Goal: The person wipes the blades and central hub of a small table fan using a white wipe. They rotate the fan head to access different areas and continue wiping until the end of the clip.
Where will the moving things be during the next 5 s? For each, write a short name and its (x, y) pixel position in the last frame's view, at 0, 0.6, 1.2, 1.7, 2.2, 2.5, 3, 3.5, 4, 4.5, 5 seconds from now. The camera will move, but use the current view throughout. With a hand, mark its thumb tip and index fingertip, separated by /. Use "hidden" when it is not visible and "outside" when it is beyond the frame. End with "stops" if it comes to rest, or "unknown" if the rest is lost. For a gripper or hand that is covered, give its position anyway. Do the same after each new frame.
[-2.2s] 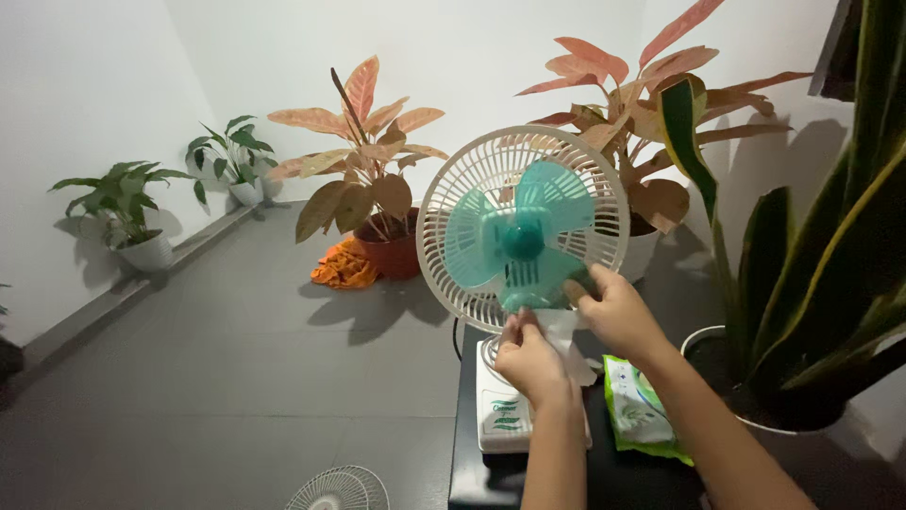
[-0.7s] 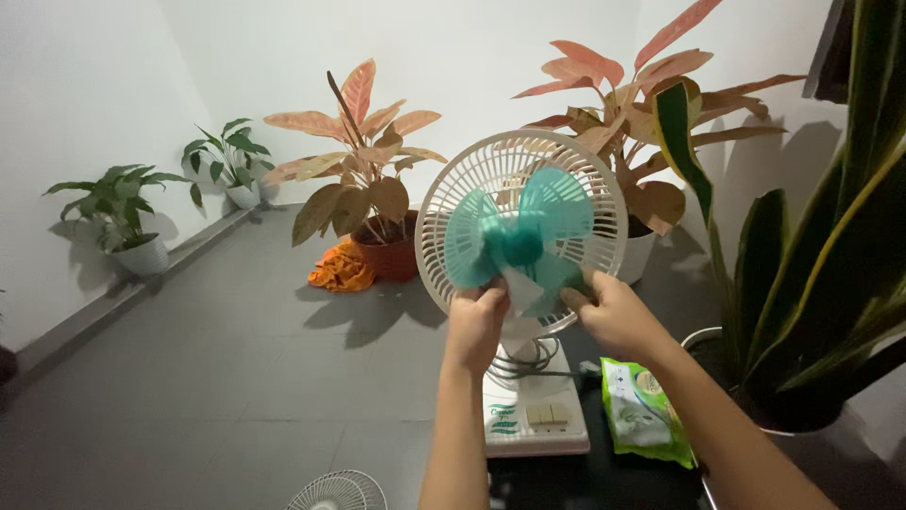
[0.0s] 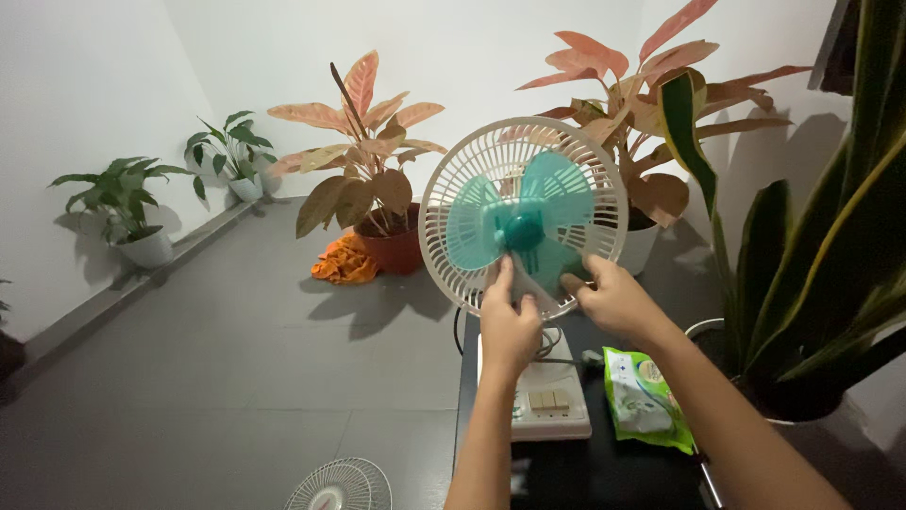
white wipe: (529, 289) (531, 286) (485, 293) (520, 225) (520, 225) (520, 228) (491, 290) (520, 379) (548, 396) (545, 418) (545, 419)
left hand: (527, 300)/(505, 257) (519, 269)/(513, 268) (480, 300)/(473, 280) (513, 243)/(522, 224) (519, 230)/(524, 223) (517, 235)/(519, 227) (507, 303)/(503, 298) (497, 342)/(504, 333) (527, 361)/(530, 353) (531, 372)/(538, 371) (529, 375)/(534, 372)
right hand: (566, 280)/(571, 279) (567, 285)/(564, 276) (563, 286)/(554, 274) (564, 291)/(558, 284) (567, 290)/(561, 281) (566, 288)/(560, 275) (566, 290)/(561, 276) (572, 331)/(581, 305) (566, 367)/(562, 346) (550, 382)/(546, 366) (547, 391)/(544, 366)

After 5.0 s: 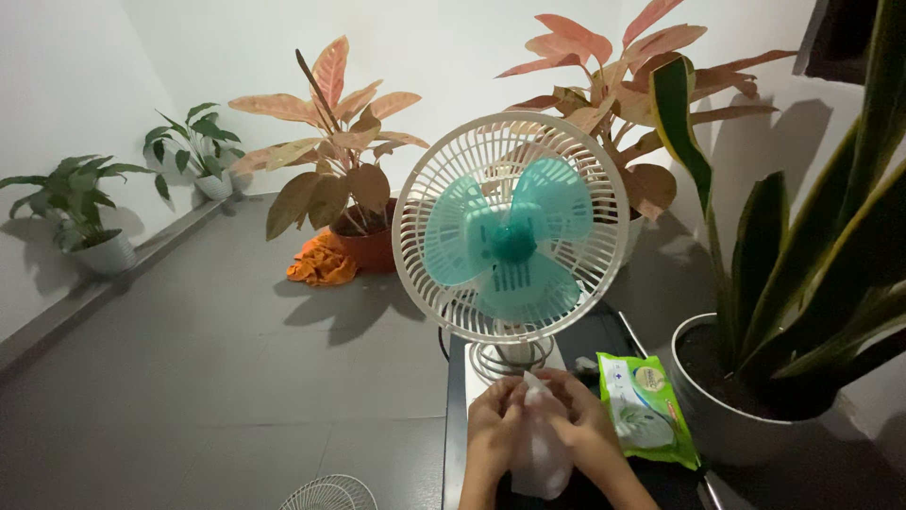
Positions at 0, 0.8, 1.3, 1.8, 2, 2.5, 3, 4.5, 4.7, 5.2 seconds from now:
white wipe: (541, 436) (509, 200) (498, 219) (526, 219) (516, 222) (528, 209) (498, 210) (533, 208) (625, 239) (628, 260)
teal blades of the table fan: (512, 241) (512, 241) (511, 235) (520, 225) (518, 222) (521, 221) (521, 223) (514, 238) stops
left hand: (522, 389)/(527, 385) (524, 385)/(534, 387) (482, 349)/(490, 344) (522, 294)/(482, 239) (526, 282)/(482, 241) (526, 274)/(488, 231) (529, 271)/(475, 223) (532, 284)/(486, 243) stops
right hand: (542, 406)/(538, 378) (478, 234)/(478, 219) (486, 258)/(472, 241) (507, 250)/(500, 223) (514, 261)/(497, 235) (465, 275)/(468, 203) (435, 301)/(432, 222) (540, 209)/(554, 194) (538, 263)/(537, 229) (535, 264)/(523, 225)

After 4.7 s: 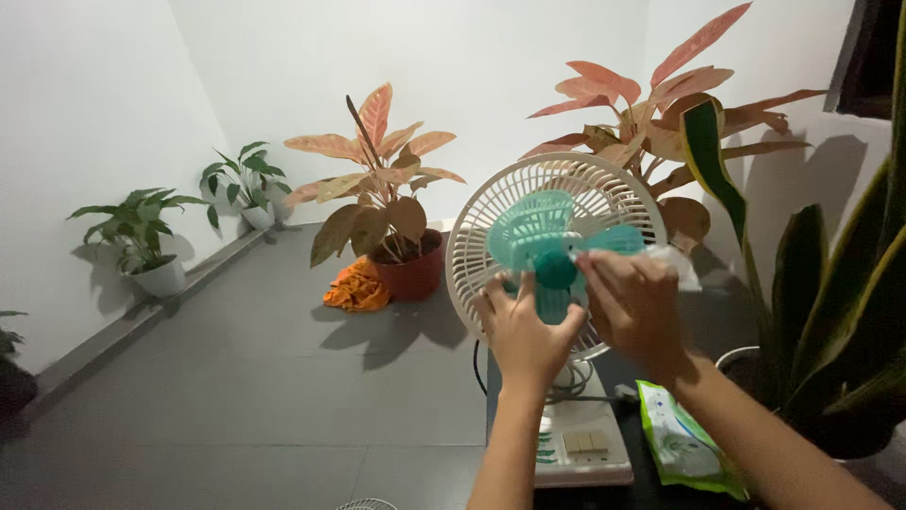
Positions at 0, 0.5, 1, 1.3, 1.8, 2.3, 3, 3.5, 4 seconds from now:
white wipe: (668, 265) (671, 284) (557, 252) (556, 297) (585, 309) (582, 361) (611, 369) (628, 410) (603, 426)
left hand: (575, 310)/(530, 271) (576, 312)/(529, 270) (578, 316)/(531, 269) (583, 329)/(532, 268) (580, 320)/(528, 264) (577, 314)/(521, 268) (585, 325)/(521, 283) (597, 389)/(578, 368) (548, 378)/(563, 385)
right hand: (584, 286)/(583, 255) (581, 288)/(570, 252) (578, 273)/(566, 246) (584, 322)/(562, 295) (600, 337)/(590, 308) (585, 310)/(573, 293) (625, 338)/(609, 325) (640, 376)/(620, 373) (639, 386)/(615, 386)

